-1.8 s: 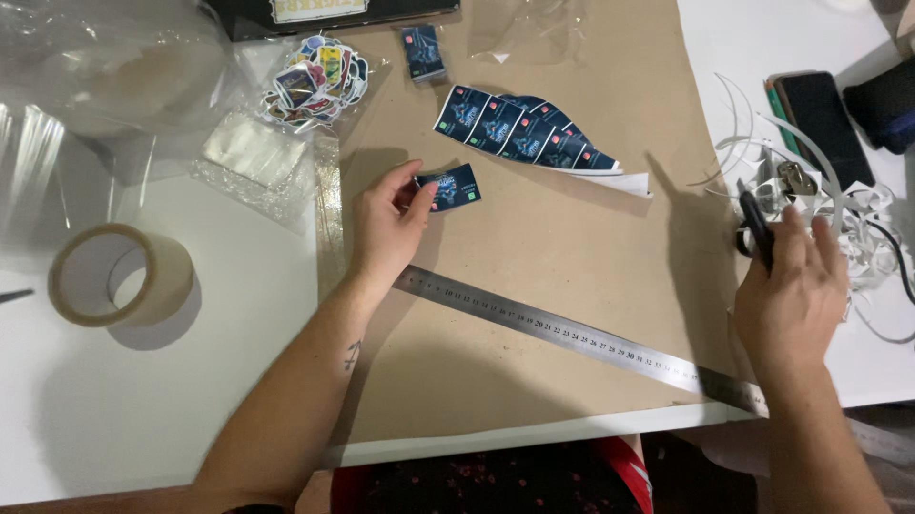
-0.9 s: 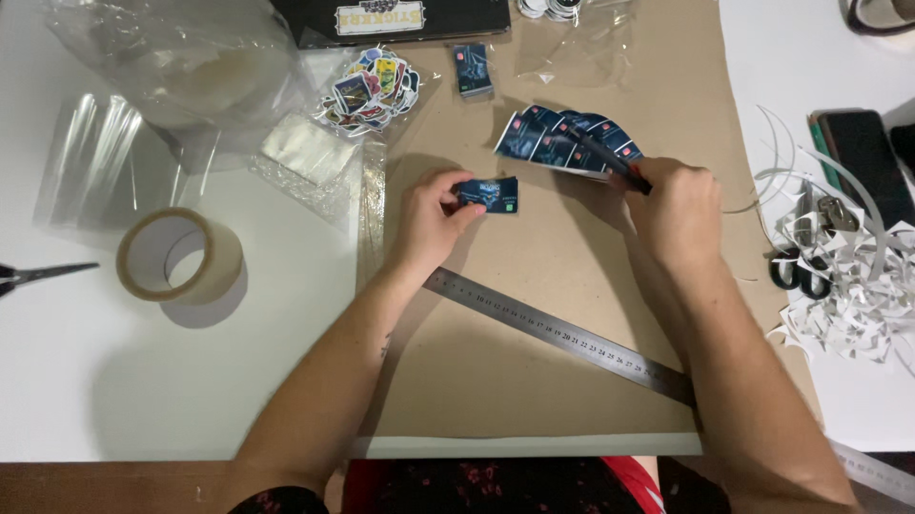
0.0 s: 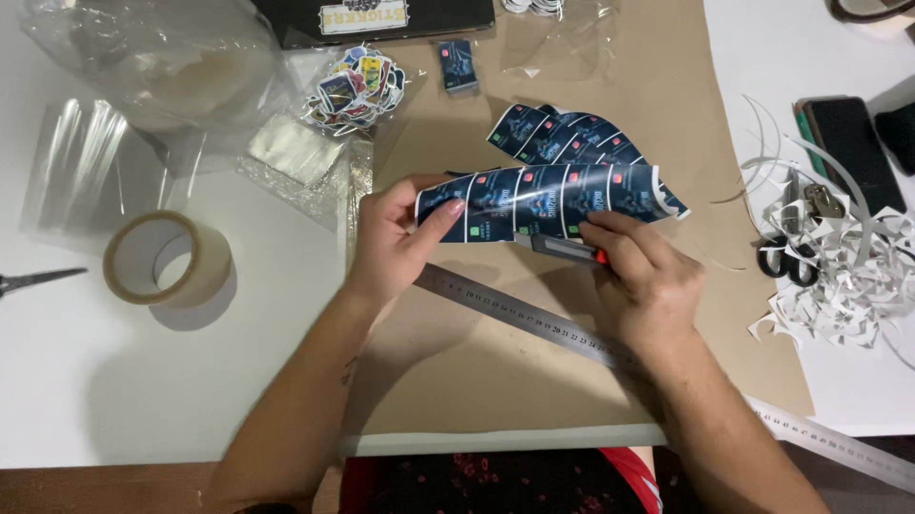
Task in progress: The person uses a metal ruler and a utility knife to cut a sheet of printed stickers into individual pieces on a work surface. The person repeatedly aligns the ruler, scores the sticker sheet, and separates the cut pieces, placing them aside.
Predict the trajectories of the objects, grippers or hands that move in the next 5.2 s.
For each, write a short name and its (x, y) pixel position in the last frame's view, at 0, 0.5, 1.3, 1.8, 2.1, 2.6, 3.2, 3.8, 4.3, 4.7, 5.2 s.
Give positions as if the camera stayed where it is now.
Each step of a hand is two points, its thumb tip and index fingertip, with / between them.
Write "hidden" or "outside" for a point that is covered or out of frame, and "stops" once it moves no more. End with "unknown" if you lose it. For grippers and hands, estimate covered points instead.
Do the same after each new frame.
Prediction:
black utility knife with red slider: (579, 251) (598, 334) (596, 286) (579, 312) (587, 312) (595, 303) (594, 308) (596, 311) (597, 308) (592, 272) (519, 243)
long metal ruler: (635, 363) (646, 371) (621, 306) (607, 309) (609, 311) (611, 294) (606, 296) (600, 299) (603, 295) (595, 278) (579, 278)
strip of dark blue stickers: (543, 201) (414, 264) (416, 329) (457, 328) (464, 323) (466, 305) (476, 278) (474, 275) (473, 277) (472, 281) (460, 296)
left hand: (457, 215)/(451, 183) (367, 309)/(359, 273) (381, 357)/(386, 319) (479, 365)/(499, 297) (489, 345)/(503, 290) (494, 340)/(513, 264) stops
right hand: (601, 243)/(580, 234) (582, 349)/(594, 304) (593, 303)/(607, 269) (585, 325)/(577, 286) (588, 324)/(585, 287) (597, 318)/(587, 280) (599, 318)/(584, 278) (600, 319)/(588, 283) (598, 317)/(588, 284) (599, 295)/(584, 250) (543, 267)/(513, 230)

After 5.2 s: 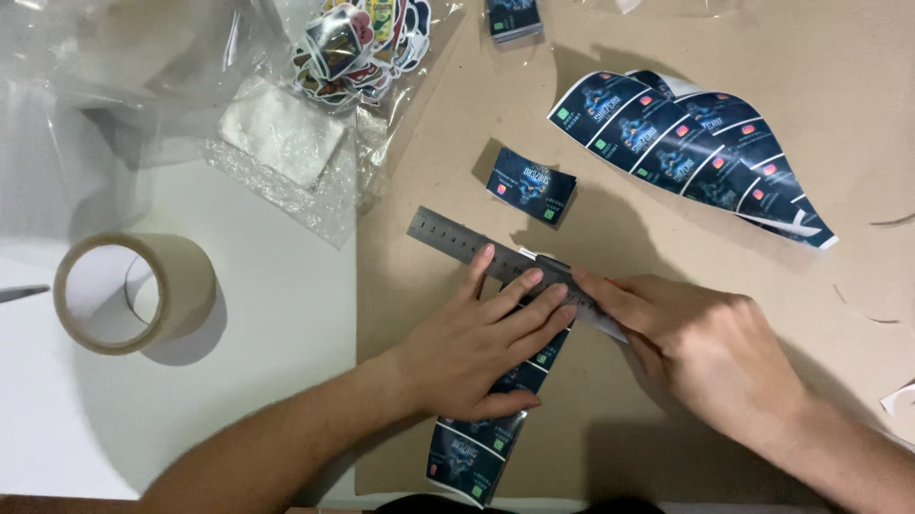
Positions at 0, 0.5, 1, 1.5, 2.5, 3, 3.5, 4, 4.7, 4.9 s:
black utility knife with red slider: (586, 290) (586, 291) (591, 287) (655, 308) (695, 272) (691, 326) (629, 322) (604, 318) (623, 367) (624, 368)
long metal ruler: (665, 343) (667, 342) (670, 350) (683, 354) (667, 385) (662, 396) (658, 392) stops
left hand: (537, 405)/(572, 312) (538, 408)/(570, 313) (537, 409)/(570, 312) (541, 408)/(574, 312) (536, 412)/(558, 351) (536, 409)/(551, 356) (534, 410)/(554, 354) stops
right hand: (616, 325)/(580, 274) (608, 320)/(575, 270) (620, 327)/(574, 268) (717, 357)/(642, 300) (710, 288)/(725, 276) (698, 345)/(722, 307) (629, 342)/(634, 308) (600, 343)/(613, 296) (610, 386)/(634, 351) (611, 385)/(633, 351)

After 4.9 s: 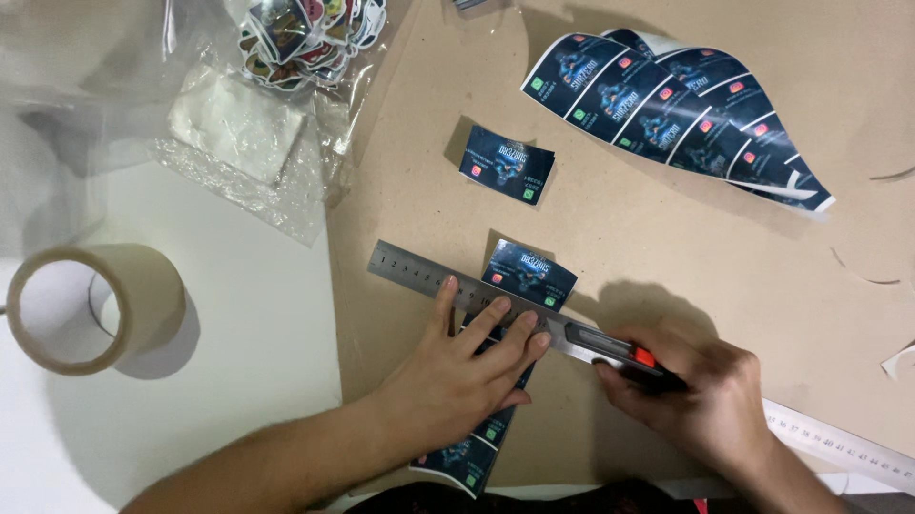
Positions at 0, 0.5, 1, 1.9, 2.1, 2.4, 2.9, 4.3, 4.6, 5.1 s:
black utility knife with red slider: (618, 351) (621, 347) (561, 317) (551, 314) (557, 318) (589, 329) (636, 342) (615, 231) (636, 302) (649, 325)
strip of dark blue stickers: (492, 368) (492, 371) (492, 372) (492, 374) (492, 373) (493, 372) (481, 400) stops
right hand: (605, 369)/(626, 333) (607, 369)/(625, 329) (574, 341)/(547, 309) (562, 339)/(540, 309) (559, 348)/(535, 312) (603, 361)/(563, 320) (660, 384)/(623, 339) (596, 240)/(594, 210) (616, 325)/(614, 300) (626, 339)/(628, 335)

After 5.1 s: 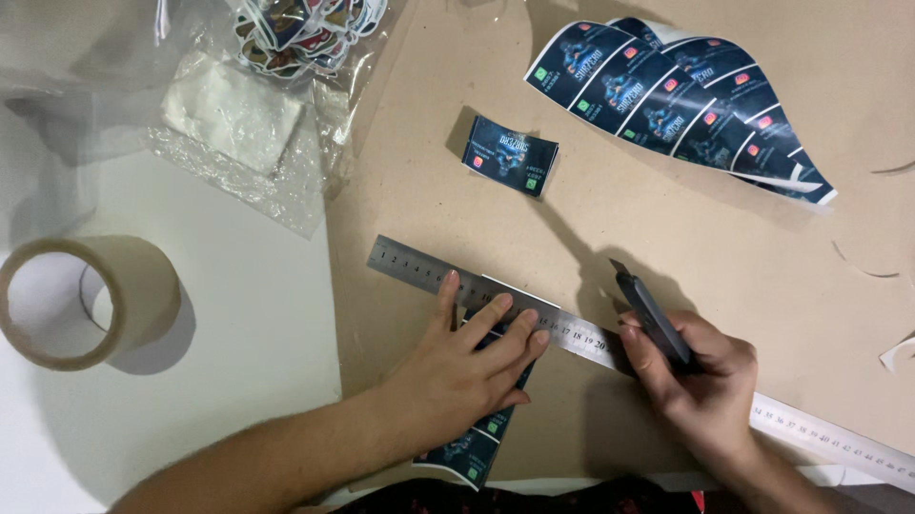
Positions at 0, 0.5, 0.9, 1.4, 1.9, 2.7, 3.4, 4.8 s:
black utility knife with red slider: (653, 318) (645, 311) (592, 315) (556, 307) (554, 306) (598, 328) (690, 333) (812, 295)
long metal ruler: (661, 366) (657, 367) (653, 368) (645, 369) (648, 370) (652, 373) (660, 375) (639, 377)
left hand: (527, 400)/(547, 337) (526, 402)/(546, 338) (525, 402)/(546, 338) (525, 405)/(545, 338) (524, 403)/(546, 338) (524, 401)/(548, 339) (524, 418)/(545, 340) (498, 432)/(532, 349)
right hand: (630, 333)/(631, 329) (622, 328)/(624, 317) (600, 338)/(602, 293) (590, 335)/(555, 302) (583, 331)/(547, 298) (673, 362)/(581, 320) (668, 377)/(666, 308) (779, 314)/(808, 304)

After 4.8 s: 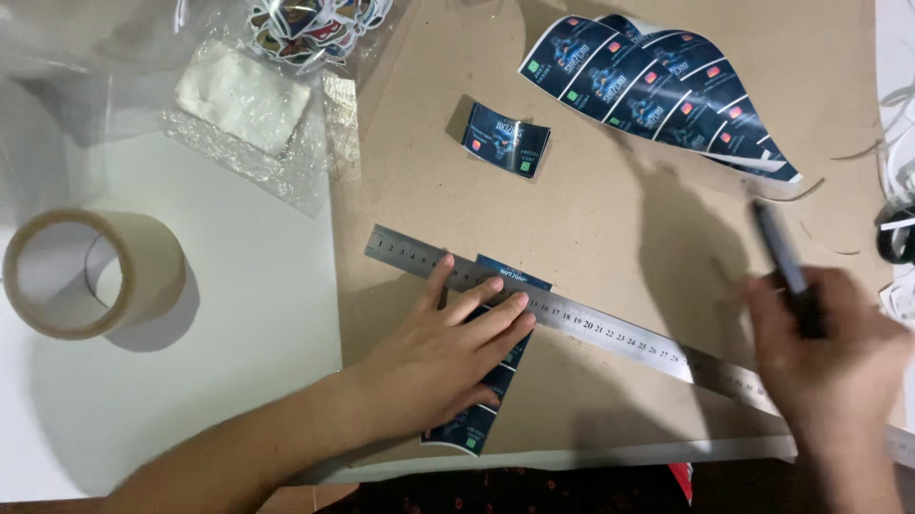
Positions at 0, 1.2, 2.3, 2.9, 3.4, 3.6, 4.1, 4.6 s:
black utility knife with red slider: (785, 266) (591, 220) (571, 238) (532, 290) (532, 290) (550, 296) (603, 316) (640, 306)
long metal ruler: (631, 341) (618, 339) (620, 336) (612, 337) (616, 342) (619, 343) (627, 342) (631, 345)
strip of dark blue stickers: (485, 358) (487, 325) stops
left hand: (498, 401)/(530, 318) (490, 357)/(518, 316) (488, 365)/(524, 315) (482, 362)/(524, 312) (487, 366)/(525, 312) stops
right hand: (756, 284)/(783, 275) (563, 286)/(612, 244) (562, 285)/(586, 222) (573, 326)/(526, 282) (581, 330)/(524, 284) (597, 334)/(532, 287) (648, 362)/(582, 306) (638, 343)/(613, 289)

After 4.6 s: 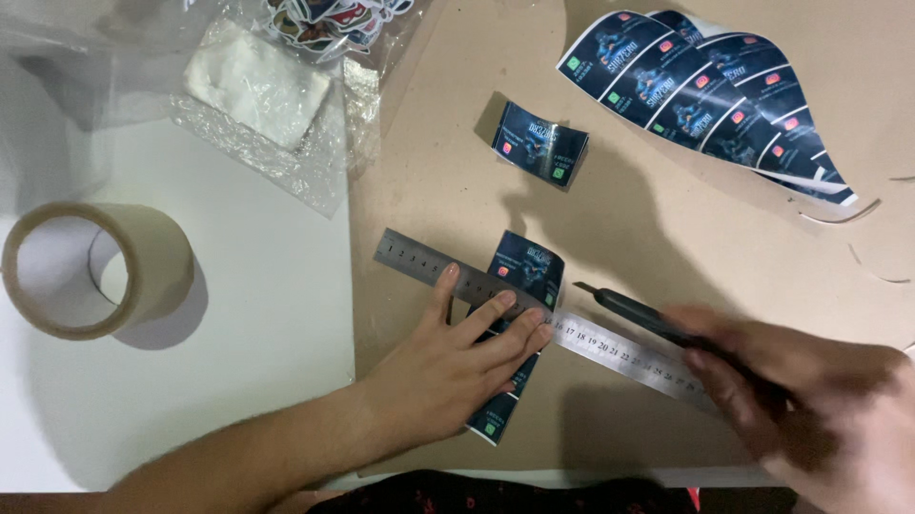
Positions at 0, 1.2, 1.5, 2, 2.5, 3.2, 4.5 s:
black utility knife with red slider: (679, 336) (631, 165) (654, 304) (663, 331) (655, 361) (649, 363) (556, 307)
long metal ruler: (662, 371) (655, 375) (647, 370) (652, 368) (656, 366) (657, 365) (644, 370)
strip of dark blue stickers: (506, 343) (493, 368) stops
left hand: (511, 385)/(548, 334) (516, 405)/(546, 337) (519, 400)/(546, 334) stops
right hand: (674, 374)/(650, 315) (579, 226)/(636, 211) (601, 366)/(643, 313) (601, 374)/(648, 323) (594, 364)/(631, 336) (594, 363)/(630, 333) (594, 346)/(554, 307)

